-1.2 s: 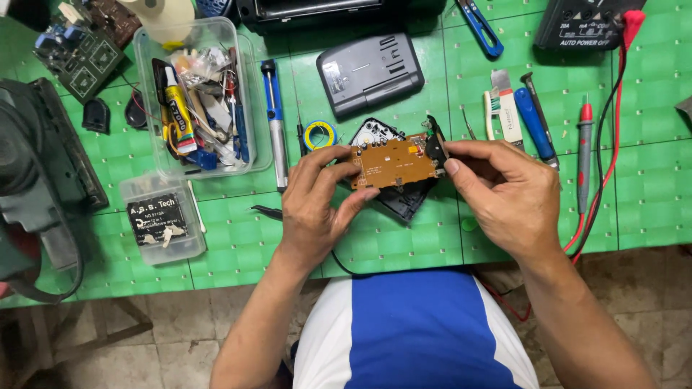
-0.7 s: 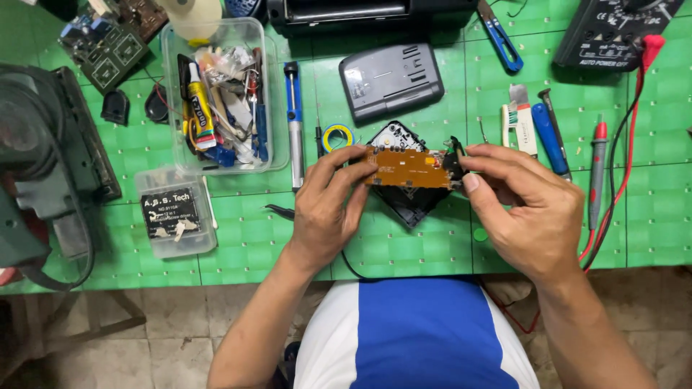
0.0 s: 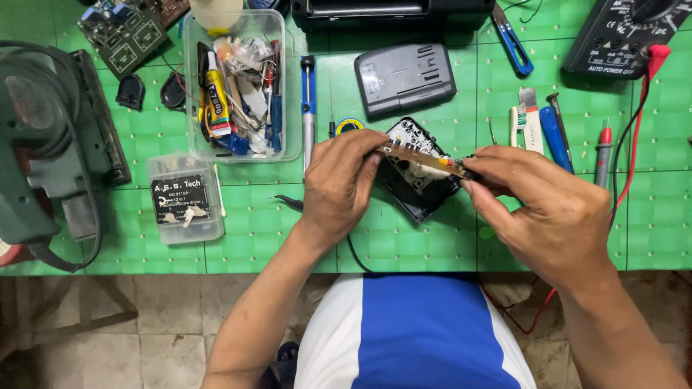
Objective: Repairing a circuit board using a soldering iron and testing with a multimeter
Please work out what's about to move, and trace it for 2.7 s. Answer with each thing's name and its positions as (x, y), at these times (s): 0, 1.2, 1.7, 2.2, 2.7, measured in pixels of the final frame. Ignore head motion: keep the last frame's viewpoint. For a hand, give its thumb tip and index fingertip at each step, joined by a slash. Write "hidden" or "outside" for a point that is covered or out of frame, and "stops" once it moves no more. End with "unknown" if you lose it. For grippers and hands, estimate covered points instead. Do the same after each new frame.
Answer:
green and brown circuit board: (424, 161) (434, 158) (432, 170) (432, 175) (432, 179)
open black plastic device casing: (418, 176) (398, 178) stops
left hand: (376, 152)/(384, 141) (393, 189)/(360, 159) (390, 189)/(373, 150) (391, 189)/(377, 151) (390, 182)/(382, 144)
right hand: (467, 176)/(469, 164) (475, 180)/(478, 172) (471, 200)/(474, 193) (470, 204)/(468, 202) (459, 215)/(458, 217)

